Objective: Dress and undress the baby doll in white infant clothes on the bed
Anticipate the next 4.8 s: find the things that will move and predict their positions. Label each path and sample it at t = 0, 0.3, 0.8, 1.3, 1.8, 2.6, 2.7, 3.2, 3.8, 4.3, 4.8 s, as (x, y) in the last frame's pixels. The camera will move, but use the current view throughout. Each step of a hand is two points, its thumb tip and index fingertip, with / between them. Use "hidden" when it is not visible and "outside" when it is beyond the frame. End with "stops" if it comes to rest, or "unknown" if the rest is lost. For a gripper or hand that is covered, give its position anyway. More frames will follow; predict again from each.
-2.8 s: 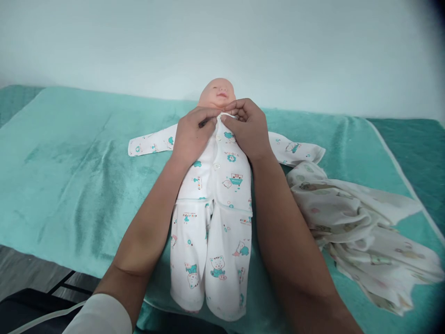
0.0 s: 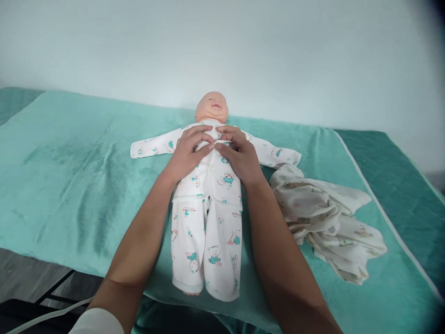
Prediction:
white baby shirt with teal print: (211, 162) (210, 163) (211, 163) (211, 164) (245, 170) (246, 183) (246, 181) (252, 174) (250, 177) (249, 148) (172, 168)
left hand: (213, 145)/(215, 146) (214, 142)/(211, 145) (215, 168)/(212, 168) (212, 169)/(208, 169) (173, 142)/(168, 142) (179, 138)/(187, 128) (174, 138)/(182, 127) (174, 141)/(182, 130) (167, 143)/(176, 127) (174, 144)/(179, 132) (162, 142)/(171, 131)
right hand: (215, 145)/(218, 144) (224, 141)/(224, 141) (219, 151)/(220, 149) (213, 168)/(212, 158) (252, 133)/(249, 143) (238, 139)/(226, 130) (235, 136)/(226, 130) (257, 144)/(244, 134) (249, 151)/(242, 135) (180, 142)/(177, 138) (186, 143)/(182, 138)

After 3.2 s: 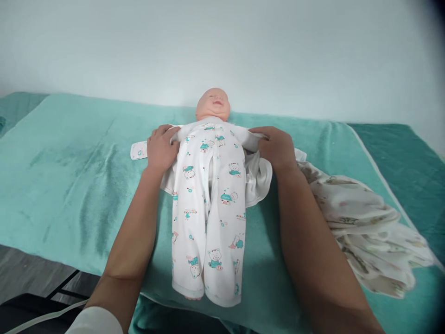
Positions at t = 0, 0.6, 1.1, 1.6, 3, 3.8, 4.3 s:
baby doll: (211, 158) (211, 158) (209, 162) (210, 165) (216, 169) (217, 162) (217, 162)
white baby shirt with teal print: (256, 173) (253, 177) (250, 146) (168, 168) (170, 168) (174, 170) (257, 178)
left hand: (174, 141)/(182, 130) (167, 143)/(176, 127) (174, 144)/(179, 131) (162, 142)/(171, 130) (161, 143)/(160, 132) (163, 147)/(166, 128) (213, 140)/(221, 133)
right hand: (261, 142)/(247, 131) (253, 149)/(245, 133) (179, 142)/(177, 138) (185, 143)/(182, 138) (176, 136)/(177, 134) (249, 148)/(246, 134) (262, 144)/(257, 132)

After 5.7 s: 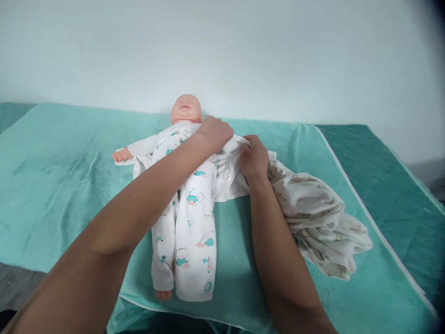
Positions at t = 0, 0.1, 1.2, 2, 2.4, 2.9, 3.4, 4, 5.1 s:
white baby pants with teal print: (186, 223) (186, 223) (186, 223) (179, 218) (179, 221) (178, 231) (177, 237) (180, 233) (182, 253)
left hand: (218, 140)/(222, 140) (219, 137)/(222, 137) (216, 147)/(222, 144) (186, 145)/(179, 147) (186, 148)/(179, 154) (157, 172)/(147, 186) (161, 207)/(151, 198) (160, 195)/(155, 195) (184, 274)/(174, 241)
right hand: (245, 146)/(239, 140) (247, 146)/(242, 141) (268, 135)/(273, 129) (185, 165)/(191, 144) (185, 165)/(198, 162) (200, 171)/(220, 181) (196, 211)/(205, 199) (200, 199)/(208, 197) (189, 271)/(201, 230)

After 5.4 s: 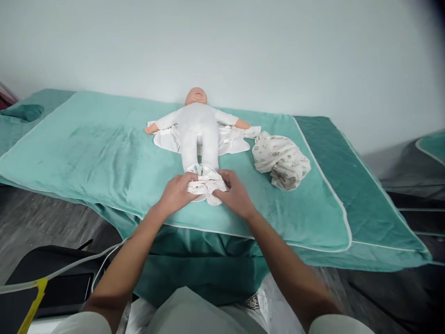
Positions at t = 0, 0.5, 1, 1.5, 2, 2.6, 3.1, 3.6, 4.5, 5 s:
baby doll: (198, 125) (198, 125) (198, 125) (198, 125) (198, 125) (199, 126) (158, 110) (133, 109) stops
white baby shirt with teal print: (231, 139) (231, 139) (231, 139) (231, 139) (231, 139) (231, 139) (231, 139) (231, 139) (211, 141) (179, 148)
white baby pants with teal print: (204, 184) (207, 192) (208, 159) (165, 159) (161, 155) (159, 148) (159, 148) (159, 148) (176, 155) (157, 150)
left hand: (201, 192)/(196, 181) (188, 177)/(183, 176) (175, 120)/(157, 118) (163, 68)/(159, 79) (181, 148)/(179, 143) (197, 125)/(199, 131) (147, 104)/(153, 115) (121, 112)/(122, 120) (170, 132)/(171, 125) (173, 173)/(155, 146)
right hand: (213, 190)/(216, 174) (219, 169)/(214, 172) (240, 41)/(246, 72) (156, 108)/(169, 113) (171, 114)/(174, 112) (194, 99)/(200, 102) (159, 85)/(165, 88) (154, 91)/(162, 95) (205, 138)/(208, 136) (163, 147)/(154, 144)

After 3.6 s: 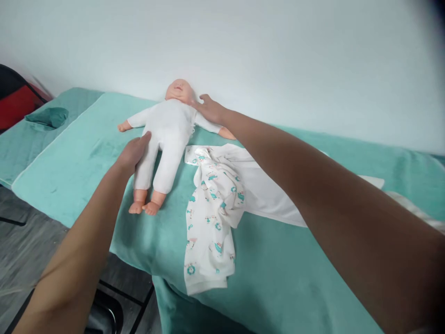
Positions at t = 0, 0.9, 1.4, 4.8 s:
white baby shirt with teal print: (263, 188) (311, 216) (277, 296) hidden
white baby pants with teal print: (211, 221) (241, 241) (246, 315) hidden
left hand: (150, 133)/(150, 140) (235, 198)/(239, 183) (255, 325)/(233, 283) unknown
right hand: (199, 101)/(205, 104) (298, 211)/(297, 199) (268, 326)/(226, 268) (259, 293)/(251, 291)

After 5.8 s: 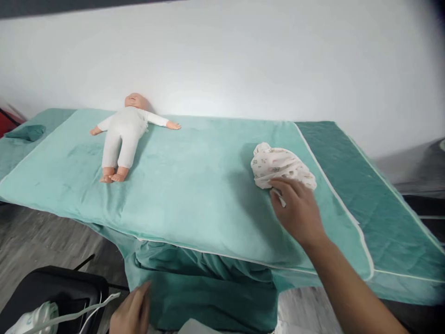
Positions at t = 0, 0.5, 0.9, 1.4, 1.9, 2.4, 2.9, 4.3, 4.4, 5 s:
cream patterned baby shirt: (277, 164) (270, 168) (253, 165) (218, 164) (179, 180) (167, 188) (179, 170) (204, 183) stops
cream patterned baby pants: (299, 179) (290, 195) (277, 180) (265, 177) (273, 191) (306, 200) (306, 200) (306, 200) (306, 200) (300, 206)
left hand: (145, 297)/(154, 285) (254, 187)/(246, 171) (237, 168)/(235, 176) (193, 146)/(190, 160) (177, 161)/(177, 167) (156, 160)/(160, 162) (129, 162)/(131, 155) (166, 170)/(168, 162) (175, 178)/(179, 171) (193, 168)/(190, 157)
right hand: (271, 193)/(265, 185) (275, 167)/(272, 165) (260, 175)/(267, 157) (281, 175)/(286, 158) (289, 198)/(282, 185) (179, 172)/(175, 155) (203, 144)/(202, 142) (228, 153)/(231, 148) (248, 159)/(249, 156) (290, 186)/(293, 189)

